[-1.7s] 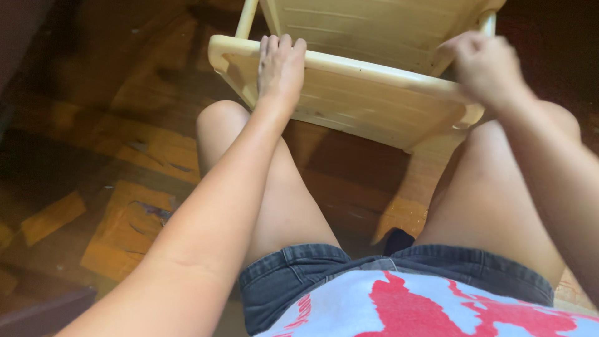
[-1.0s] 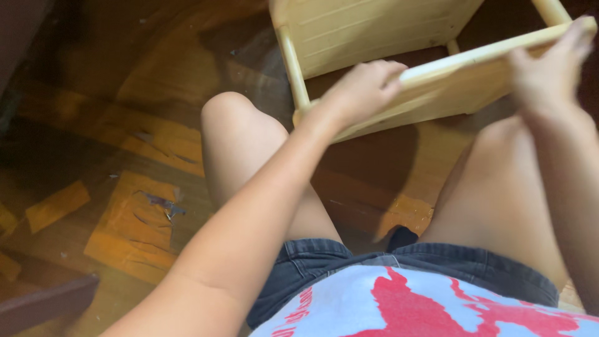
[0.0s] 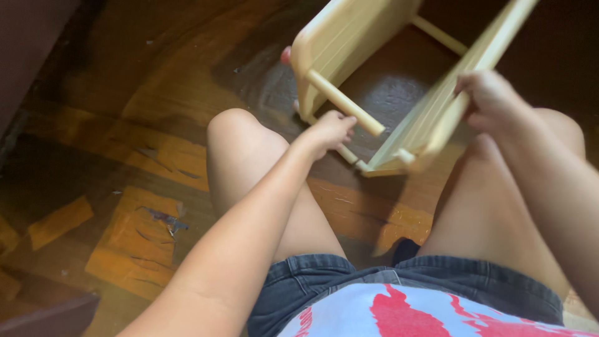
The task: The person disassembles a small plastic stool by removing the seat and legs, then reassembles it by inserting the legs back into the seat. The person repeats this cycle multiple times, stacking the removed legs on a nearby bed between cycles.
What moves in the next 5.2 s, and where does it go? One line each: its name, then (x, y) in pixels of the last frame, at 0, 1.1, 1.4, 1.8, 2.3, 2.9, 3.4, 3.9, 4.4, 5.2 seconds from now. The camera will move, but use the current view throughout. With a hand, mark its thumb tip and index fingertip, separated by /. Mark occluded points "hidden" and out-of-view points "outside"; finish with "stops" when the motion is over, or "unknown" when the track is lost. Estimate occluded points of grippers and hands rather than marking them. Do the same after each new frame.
cream plastic seat tray: (454, 94) (459, 62) (470, 39) (467, 56) (514, 28) stops
cream plastic stool base: (351, 42) (344, 46) (349, 59) (350, 56) (347, 61) (341, 59) (342, 56) (339, 113) stops
cream plastic leg tube: (346, 103) (377, 105) (402, 113) (410, 118) (410, 115) (389, 110) (397, 80) (431, 53) (487, 53) hidden
cream plastic leg tube: (440, 36) (419, 10) (405, 10) (385, 10) (405, 6) stops
left hand: (353, 119)/(352, 125) (330, 75)/(316, 75) (364, 98)/(351, 109) (363, 102)/(351, 108) (358, 99)/(349, 105) (342, 89)/(336, 93) (341, 83)/(321, 85) (392, 64)/(376, 68) (449, 82)/(425, 73) unknown
right hand: (457, 83)/(459, 77) (427, 113)/(424, 105) (437, 81)/(429, 79) (380, 129)/(390, 126) (375, 124)/(391, 118) (369, 112)/(377, 108) (394, 70)/(396, 65) (449, 34)/(443, 38) (514, 34)/(496, 48) unknown

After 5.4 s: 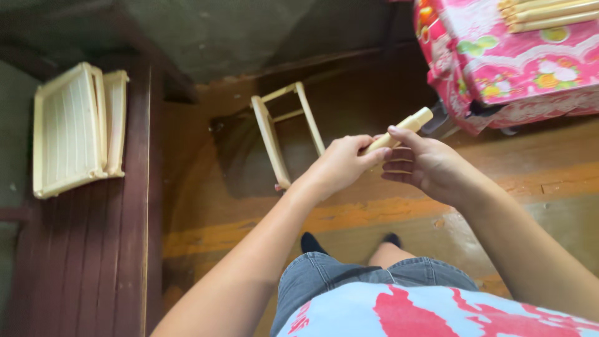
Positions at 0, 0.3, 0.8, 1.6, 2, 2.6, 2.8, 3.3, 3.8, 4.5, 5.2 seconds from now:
cream plastic leg tube: (388, 139) (416, 158) (518, 143) outside outside outside outside outside outside stops
left hand: (387, 152)/(381, 148) (435, 152)/(427, 164) (547, 118)/(548, 137) (594, 40)/outside (576, 40)/(577, 52) (588, 33)/(561, 42) (588, 28)/(563, 41) (591, 23)/(568, 37) outside/(570, 23) outside (512, 106)/(501, 97)
right hand: (395, 130)/(384, 140) (455, 142)/(438, 154) outside/(583, 142) outside outside outside outside outside outside outside outside/(562, 69)

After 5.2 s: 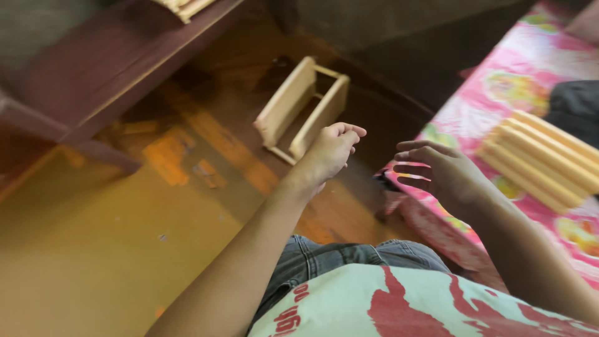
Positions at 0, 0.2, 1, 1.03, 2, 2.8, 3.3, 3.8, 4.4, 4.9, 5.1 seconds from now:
cream plastic stool base: (285, 101) (285, 101) (285, 101) (285, 101) (285, 101) (285, 101) (285, 101) (285, 101) (290, 91) (285, 91) (285, 86)
left hand: (354, 136)/(362, 136) (303, 133)/(314, 132) (225, 84)/(235, 83) (224, 81)/(234, 81) (260, 47)/(269, 53) (288, 64)/(295, 69) (298, 87)/(301, 93) (302, 106)/(303, 105) (300, 108)/(294, 101) (291, 95)/(288, 82) (292, 103)/(297, 92)
right hand: (416, 153)/(398, 147) (362, 139)/(351, 134) (262, 61)/(255, 64) (260, 59)/(254, 62) (286, 55)/(287, 56) (317, 73)/(315, 74) (323, 88)/(322, 89) (322, 117)/(323, 118) (322, 130)/(334, 125) (316, 121)/(323, 118) (311, 115)/(318, 114)

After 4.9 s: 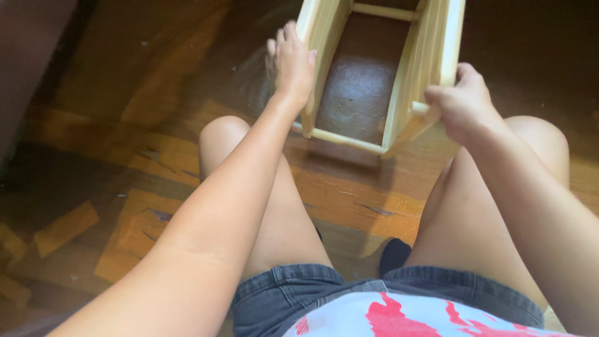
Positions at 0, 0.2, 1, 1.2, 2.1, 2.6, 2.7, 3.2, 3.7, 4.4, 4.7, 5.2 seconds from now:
cream plastic seat tray: (427, 66) (419, 63) (377, 36) (348, 23) (352, 53) (379, 43) (372, 52) (365, 64) (337, 50) (312, 52) (271, 70) (278, 68)
cream plastic stool base: (320, 42) (310, 26) (268, 69) (349, 102) stops
cream plastic leg tube: (384, 11) (382, 11) hidden hidden hidden (496, 30) (486, 42) (468, 66) (451, 34) (443, 71) (400, 100) (388, 128)
left hand: (312, 50)/(291, 15) (333, 70)/(343, 30) (360, 49)/(363, 56) (325, 33)/(333, 41) (290, 82)/(295, 101) (366, 90)/(338, 67) (369, 97)/(358, 85) (337, 110)/(338, 98) (275, 70)/(286, 65) (270, 60)/(279, 47) (323, 43)/(331, 34) (326, 51)/(341, 38)
right hand: (427, 89)/(437, 71) (414, 79)/(428, 65) (439, 109)/(431, 100) (414, 122)/(405, 96) (421, 50)/(412, 60) (363, 81)/(349, 82) (354, 89)/(342, 94) (375, 99)/(360, 106) (438, 60)/(445, 47) (432, 29)/(429, 34) (387, 54)/(380, 66) (373, 81)/(386, 96)

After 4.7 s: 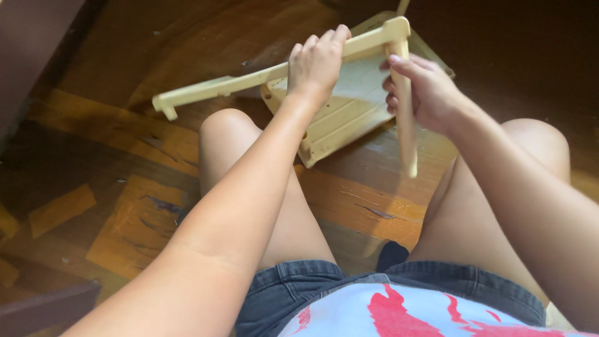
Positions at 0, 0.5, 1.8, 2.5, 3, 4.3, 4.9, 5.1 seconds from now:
cream plastic seat tray: (281, 71) (288, 69) (316, 61) (303, 65) (370, 37) (364, 51) stops
cream plastic leg tube: (404, 108) (391, 133) (392, 122) (386, 134) (397, 95) (392, 113) (381, 116) (362, 134)
left hand: (334, 48)/(342, 40) (336, 55)/(352, 44) (327, 64)/(342, 49) (343, 89)/(347, 47) (408, 110)/(383, 113) (402, 124)/(373, 130) (381, 132)/(372, 142) (378, 149)/(357, 144)
right hand: (395, 61)/(388, 72) (380, 85)/(392, 101) (374, 97)/(380, 114) (397, 59)/(381, 79) (461, 44)/(418, 57) (427, 68)/(429, 45) (424, 76)/(424, 55) (418, 99)/(420, 77)

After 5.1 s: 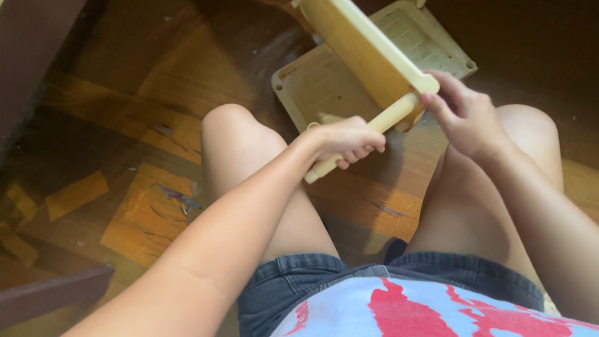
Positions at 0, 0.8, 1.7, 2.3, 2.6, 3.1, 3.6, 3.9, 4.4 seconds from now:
cream plastic seat tray: (365, 49) (363, 41) (338, 40) (337, 45) (339, 49) (349, 47) (347, 48) (348, 51) (342, 49)
cream plastic leg tube: (367, 133) (384, 109) (387, 102) (371, 131) (372, 135) (370, 132) (378, 133) (385, 115) (373, 138)
left hand: (383, 148)/(362, 143) (381, 122)/(372, 125) (384, 117)/(376, 118) (404, 116)/(391, 129) (410, 120)/(393, 129) (411, 128)/(388, 128) (418, 118)/(400, 133) (401, 117)/(385, 114) (412, 124)/(389, 130)
right hand: (425, 97)/(427, 73) (420, 86)/(424, 71) (420, 72)/(416, 62) (414, 69)/(419, 59) (412, 72)/(420, 59) (426, 79)/(430, 66) (429, 79)/(431, 64) (428, 79)/(431, 65) (425, 80)/(426, 66)

